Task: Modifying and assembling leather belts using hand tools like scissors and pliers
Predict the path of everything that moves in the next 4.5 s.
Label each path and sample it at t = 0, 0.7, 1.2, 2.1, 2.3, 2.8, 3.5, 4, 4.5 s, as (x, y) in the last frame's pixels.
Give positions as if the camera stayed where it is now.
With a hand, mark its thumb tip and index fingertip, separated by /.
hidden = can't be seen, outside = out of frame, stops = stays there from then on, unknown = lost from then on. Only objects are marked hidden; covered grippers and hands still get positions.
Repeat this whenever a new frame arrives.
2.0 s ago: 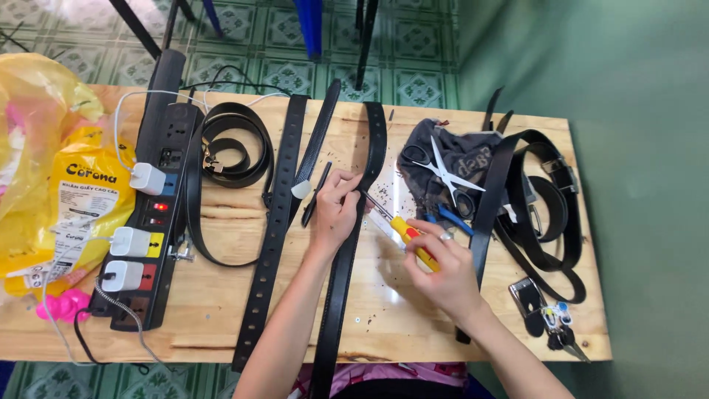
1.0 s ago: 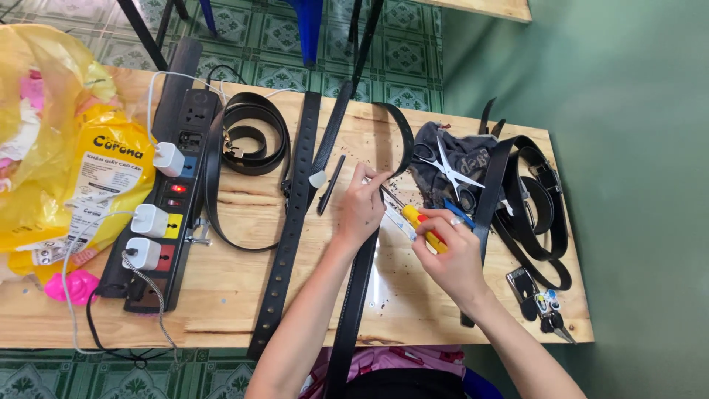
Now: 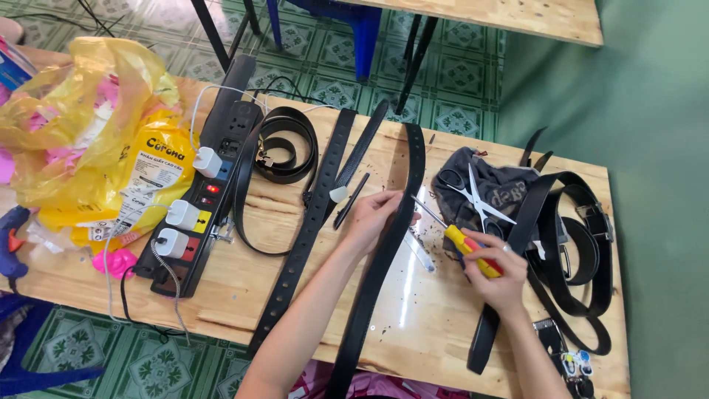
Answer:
black leather belt strap: (389, 244) (415, 239) (417, 245) (414, 261) (414, 263) (410, 262) (411, 261) (385, 282) (383, 277)
yellow and red screwdriver: (460, 238) (471, 240) (470, 245) (472, 251) (472, 252) (450, 243) (448, 231) (436, 244) (443, 265)
left hand: (405, 196)/(408, 193) (423, 215)/(417, 204) (422, 226)/(420, 216) (422, 236)/(417, 221) (421, 237)/(416, 223) (418, 235)/(412, 221) (431, 228)/(434, 220) (423, 243)/(451, 217) (419, 242)/(435, 219)
right hand: (463, 255)/(463, 259) (470, 257)/(478, 235) (470, 262)/(476, 238) (470, 266)/(475, 245) (472, 267)/(477, 245) (450, 258)/(455, 238) (446, 247)/(453, 228) (430, 262)/(436, 240) (444, 287)/(440, 249)

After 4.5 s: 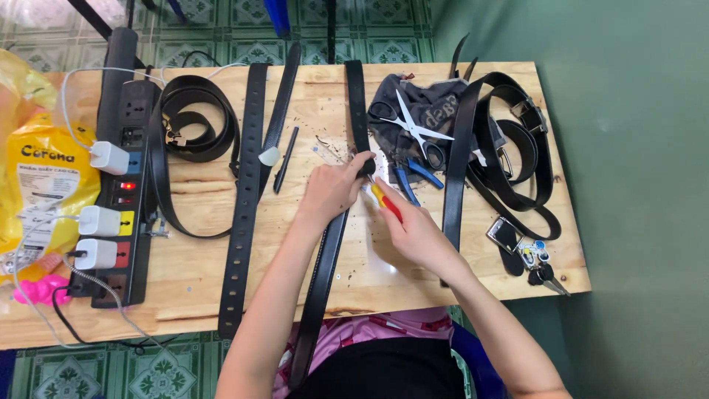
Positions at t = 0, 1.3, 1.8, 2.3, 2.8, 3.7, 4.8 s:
black leather belt strap: (337, 227) (344, 199) (344, 195) (348, 198) (347, 210) (347, 214) (339, 207)
yellow and red screwdriver: (380, 195) (464, 168) (382, 163) (352, 192) (355, 182) (361, 186) (393, 175)
left hand: (364, 183)/(372, 155) (353, 165)/(321, 120) (362, 167)/(355, 144) (353, 169)/(355, 145) (347, 164)/(361, 169) (354, 166)/(366, 161) (353, 161)/(358, 140)
right hand: (385, 216)/(374, 181) (527, 180)/(506, 170) (389, 174)/(396, 196) (329, 223)/(350, 230) (337, 201)/(359, 220) (340, 197)/(361, 218) (394, 192)/(401, 170)

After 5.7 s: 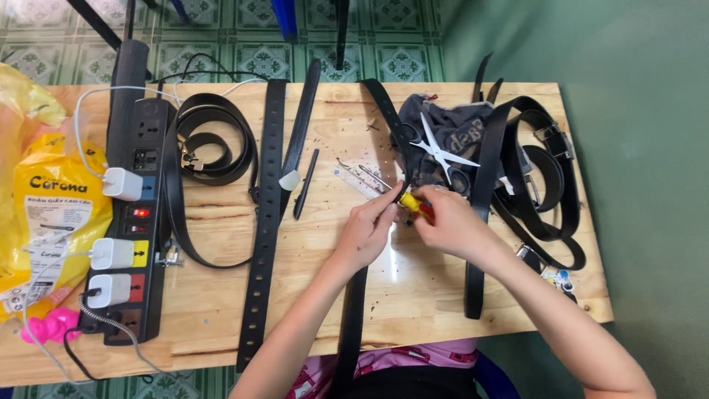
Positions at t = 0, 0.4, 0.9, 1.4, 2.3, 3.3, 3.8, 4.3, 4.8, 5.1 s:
black leather belt strap: (362, 264) (381, 244) (373, 259) (375, 262) (365, 244) (364, 221) (351, 230) (367, 224) (350, 222) (352, 223)
yellow and red screwdriver: (408, 201) (413, 205) (423, 228) (466, 255) (511, 206) (441, 199) (441, 202) (436, 207) (434, 227) (431, 227)
left hand: (390, 205)/(403, 182) (393, 203)/(377, 192) (412, 225)/(413, 216) (415, 232)/(420, 222) (389, 194)/(390, 186) (360, 180)/(365, 174) (358, 187)/(367, 175) (381, 192)/(385, 184) (358, 180)/(364, 179) (365, 181)/(371, 178)
right hand: (414, 220)/(411, 201) (410, 214)/(412, 200) (421, 237)/(424, 232) (459, 261)/(457, 261) (509, 205)/(489, 208) (441, 206)/(425, 190) (443, 210)/(426, 192) (437, 214)/(422, 191) (447, 233)/(415, 208) (443, 231)/(410, 207)

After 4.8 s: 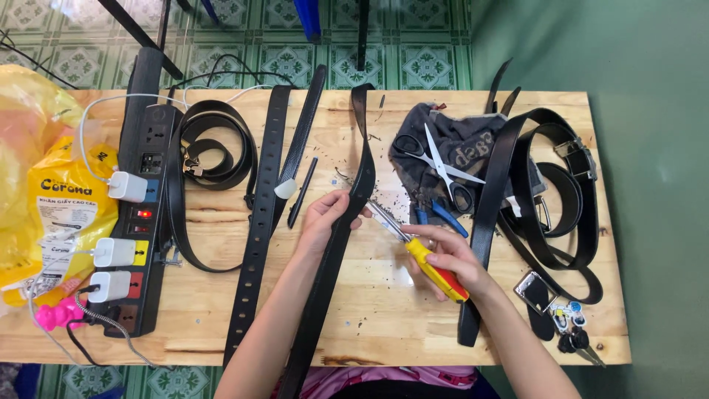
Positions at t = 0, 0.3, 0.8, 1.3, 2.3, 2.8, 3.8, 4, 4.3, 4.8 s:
black leather belt strap: (338, 237) (339, 239) (335, 255) (342, 262) (350, 274) (375, 262) (345, 271) stops
yellow and red screwdriver: (419, 252) (416, 252) (418, 248) (417, 248) (419, 248) (414, 239) (400, 239) (401, 241) (407, 245) (407, 244)
left hand: (349, 195)/(356, 194) (354, 197)/(362, 194) (363, 204)/(366, 196) (367, 206)/(371, 205) (380, 219)/(387, 205) (405, 238)/(409, 220) (375, 207)/(377, 209) (371, 205)/(372, 205) stops
right hand: (431, 260)/(401, 229) (427, 257)/(397, 228) (427, 250)/(399, 224) (421, 248)/(396, 224) (419, 248)/(397, 221) (414, 239)/(411, 223) (407, 243)/(393, 217) (408, 247)/(392, 217) (415, 253)/(397, 224) (417, 259)/(396, 228)

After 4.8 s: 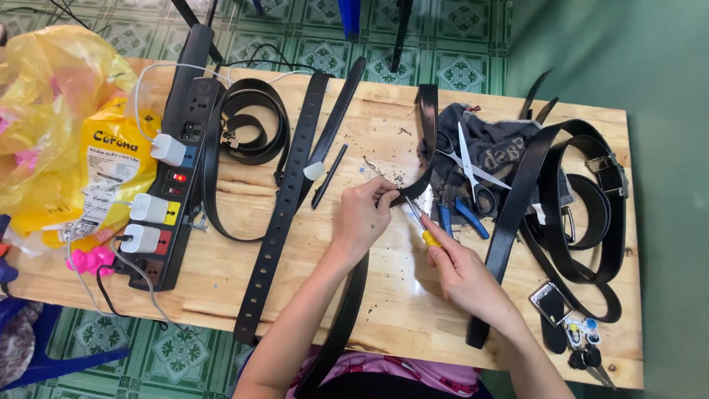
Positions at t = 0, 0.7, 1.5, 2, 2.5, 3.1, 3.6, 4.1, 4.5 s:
black leather belt strap: (362, 255) (359, 232) (349, 231) (355, 222) (359, 212) (357, 211) (344, 215) stops
yellow and red screwdriver: (429, 235) (445, 252) (416, 199) (416, 198) (416, 192) (417, 192) (411, 204) stops
left hand: (396, 193)/(398, 191) (377, 183)/(378, 166) (366, 172)/(371, 173) (373, 171)/(382, 167) (378, 175)/(387, 172) (376, 175)/(385, 165) (358, 166)/(366, 155) stops
right hand: (437, 250)/(419, 219) (437, 276)/(446, 230) (414, 218)/(415, 194) (415, 220)/(411, 197) (413, 215)/(416, 189) (416, 211)/(421, 189) (414, 223)/(414, 202) (419, 220)/(420, 198) (420, 223)/(416, 203)

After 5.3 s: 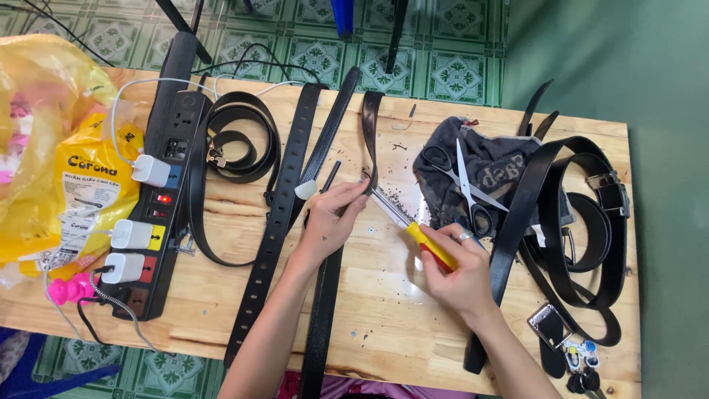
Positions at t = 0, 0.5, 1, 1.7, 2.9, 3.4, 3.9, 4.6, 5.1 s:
black leather belt strap: (333, 255) (331, 262) (341, 273) (383, 248) (328, 251) (365, 258) (367, 251) (356, 254) (364, 250)
yellow and red screwdriver: (419, 234) (418, 235) (408, 232) (418, 230) (481, 336) (432, 285) (408, 256) (414, 261) (414, 261)
blue-handled pliers: (468, 235) (468, 235) (468, 235) (468, 235) (468, 235) (468, 235) (468, 235) (462, 242) (421, 234)
left hand: (366, 196)/(371, 179) (371, 203)/(378, 189) (388, 221)/(396, 210) (393, 225)/(390, 207) (347, 212)/(339, 208) (383, 234)/(383, 190) (387, 225)/(374, 208) (385, 219)/(379, 211) (382, 211)/(391, 206)
right hand: (426, 251)/(422, 226) (424, 254)/(421, 227) (417, 253)/(415, 227) (410, 252)/(412, 225) (491, 349)/(485, 319) (438, 307)/(437, 272) (404, 285)/(421, 259) (455, 257)/(468, 233) (410, 238)/(422, 208)

